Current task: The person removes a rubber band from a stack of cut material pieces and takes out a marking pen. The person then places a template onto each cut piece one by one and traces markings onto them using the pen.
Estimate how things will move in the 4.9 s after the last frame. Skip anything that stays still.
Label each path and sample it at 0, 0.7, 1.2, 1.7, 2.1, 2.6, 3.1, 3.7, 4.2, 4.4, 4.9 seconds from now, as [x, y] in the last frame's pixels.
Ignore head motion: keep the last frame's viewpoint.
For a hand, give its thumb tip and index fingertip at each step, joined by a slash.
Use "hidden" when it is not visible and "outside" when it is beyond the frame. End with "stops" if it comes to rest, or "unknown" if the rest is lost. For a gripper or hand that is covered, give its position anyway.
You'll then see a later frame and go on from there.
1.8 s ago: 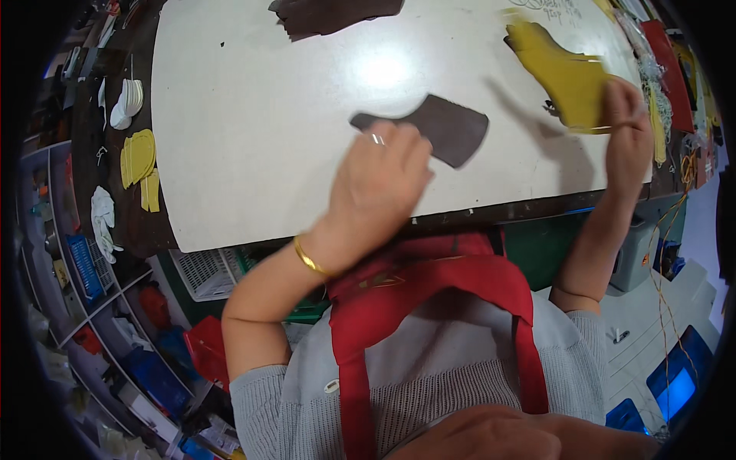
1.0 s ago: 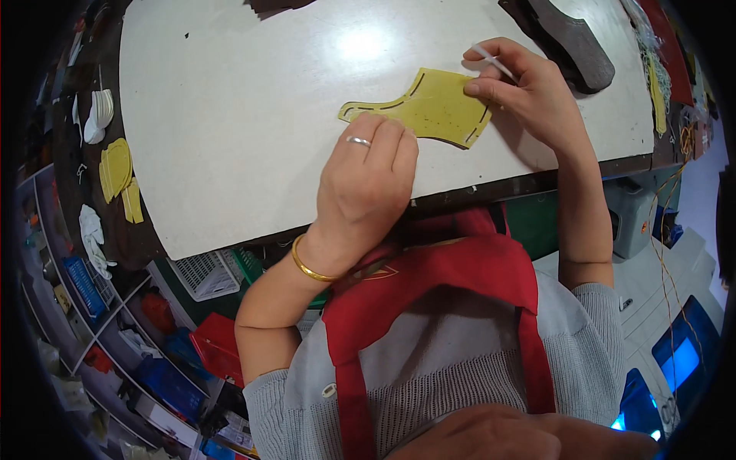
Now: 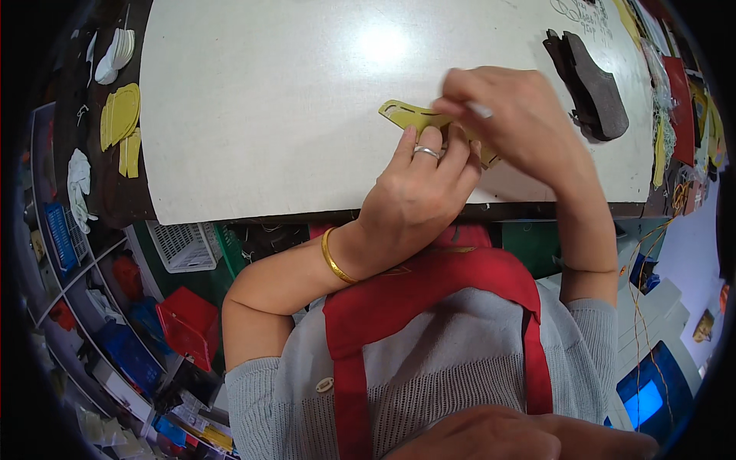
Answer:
yellow slotted template: [460, 129] [475, 119] [597, 92] [489, 122] [463, 114] [470, 113] [464, 119] [403, 123] [469, 110] stops
white marking pen: [474, 108] [541, 166] [545, 131] [547, 98] [501, 83] [525, 78] [485, 66] [423, 87] [556, 87] [555, 108] [482, 88]
dark brown leather piece: hidden hidden [578, 85] [615, 96] stops
dark brown leather piece: hidden hidden [447, 60] [459, 95] [467, 143] hidden hidden hidden hidden hidden hidden
left hand: [459, 177]/[464, 148] [453, 168]/[473, 145] [441, 50]/[446, 24] [452, 199]/[469, 155] [452, 208]/[447, 146] [440, 158]/[460, 134] [451, 167]/[468, 137] [459, 180]/[465, 143] [457, 165]/[478, 138] [462, 163]/[476, 139] [444, 142]/[458, 128]
right hand: [445, 109]/[454, 97] [500, 153]/[511, 154] [629, 104]/[620, 96] [524, 92]/[516, 81] [483, 86]/[483, 77] [503, 92]/[506, 79] [445, 95]/[437, 77] [389, 110]/[403, 96] [519, 77]/[520, 82] [519, 93]/[533, 100] [490, 94]/[495, 86]

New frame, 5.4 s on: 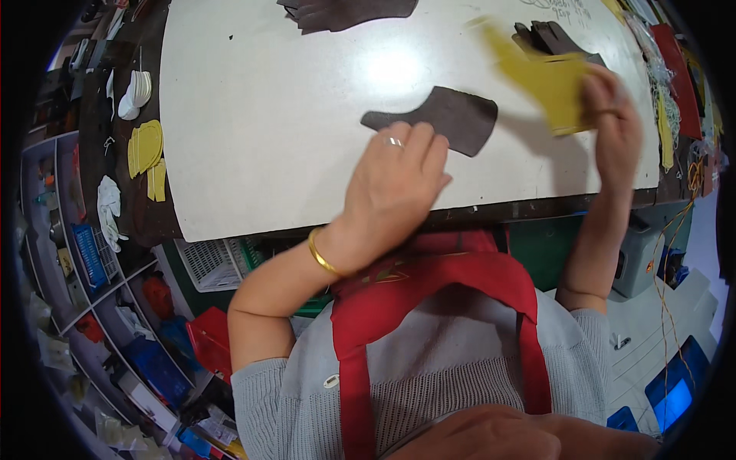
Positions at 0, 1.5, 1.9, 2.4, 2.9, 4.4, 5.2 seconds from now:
yellow slotted template: [550, 83] [454, 122] [396, 126] [400, 127] [454, 123] [452, 129] [452, 130]
white marking pen: hidden [529, 83] [417, 84] [426, 89] [522, 80] [504, 102] [508, 117]
dark brown leather piece: [454, 121] hidden hidden hidden hidden [591, 77] [591, 77]
left hand: [435, 181]/[442, 144] [427, 168]/[455, 145] [448, 178]/[454, 147] [453, 182]/[454, 157] [441, 173]/[458, 151] [444, 207]/[447, 158] [417, 171]/[442, 146]
right hand: [587, 79]/[578, 67] [513, 85]/[520, 72] [371, 100]/[386, 102] [375, 107]/[396, 102] [476, 86]/[486, 86] [477, 102]/[474, 96] [497, 106]/[505, 85]

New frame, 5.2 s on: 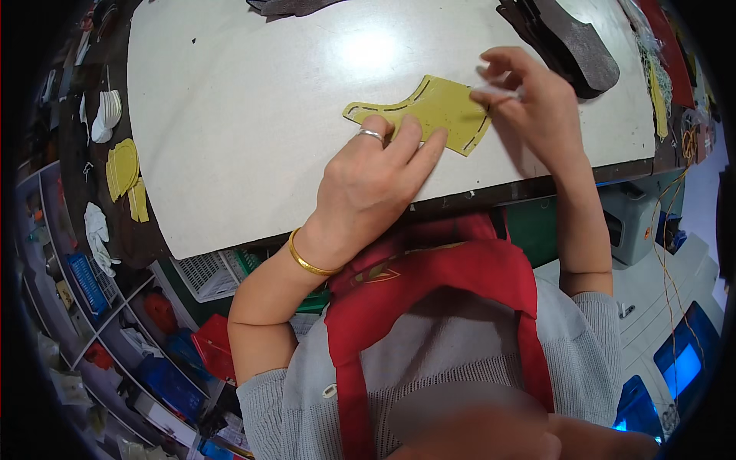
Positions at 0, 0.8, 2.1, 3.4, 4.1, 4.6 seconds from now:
yellow slotted template: [437, 112] [437, 110] [439, 103] [435, 104] [444, 101] [371, 109]
white marking pen: [497, 92] [451, 66] hidden [469, 62] [520, 47] [393, 67]
left hand: [404, 159]/[429, 130] [428, 163]/[436, 138] [418, 148]/[431, 130] [423, 178]/[410, 125] [410, 151]/[432, 123] [444, 167]/[447, 137]
right hand: [484, 81]/[490, 59] [422, 70]/[433, 61] [466, 75]/[474, 66] [455, 76]/[451, 68] [499, 53]/[507, 40] [347, 92]/[365, 84]

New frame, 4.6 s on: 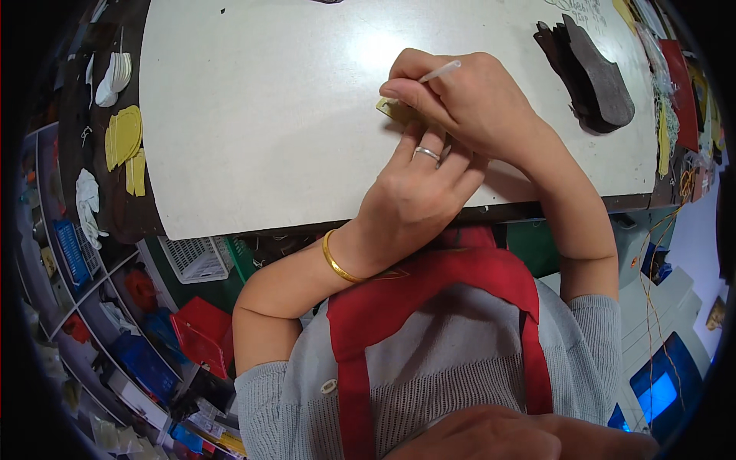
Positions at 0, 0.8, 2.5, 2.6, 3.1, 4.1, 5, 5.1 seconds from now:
yellow slotted template: [400, 112] [466, 110] [468, 127] [466, 127] [406, 124] [467, 125] [629, 74] [596, 85]
white marking pen: [432, 75] hidden [530, 85] [527, 95] [471, 94] [557, 143] [556, 134] [555, 133]
dark brown leather piece: hidden hidden [483, 163] hidden hidden hidden [620, 85] [620, 85]
dark brown leather piece: hidden hidden hidden hidden hidden hidden [405, 40] [430, 113]
left hand: [464, 179]/[471, 151] [455, 172]/[468, 150] [429, 172]/[441, 144] [428, 169]/[453, 142] [465, 186]/[472, 159] [459, 184]/[474, 157] [411, 77]/[411, 66] [433, 161]/[442, 137]
right hand: [385, 91]/[400, 87] [485, 156]/[500, 154] [503, 107]/[506, 89] [504, 117]/[512, 92] [421, 105]/[418, 108] [522, 123]/[536, 133] [651, 105]/[645, 96] [635, 111]/[621, 97]

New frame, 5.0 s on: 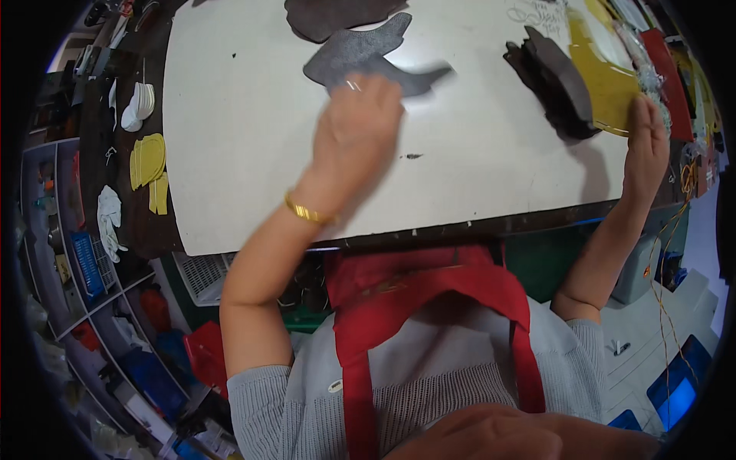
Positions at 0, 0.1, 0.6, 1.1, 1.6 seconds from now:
yellow slotted template: [604, 75] [567, 92] [455, 140] [424, 157] [423, 160]
white marking pen: [526, 146] [525, 145] [524, 140] [444, 136] [484, 136]
dark brown leather piece: [385, 78] [410, 141] [403, 160] [425, 187] hidden
left hand: [393, 111]/[391, 101] [417, 184]/[421, 161] [405, 194]/[413, 163] [389, 192]/[400, 174] [391, 193]/[400, 175]
right hand: [628, 100]/[623, 93] [607, 109]/[594, 99] [481, 151]/[476, 148] [442, 142]/[449, 141] [472, 154]/[481, 149]

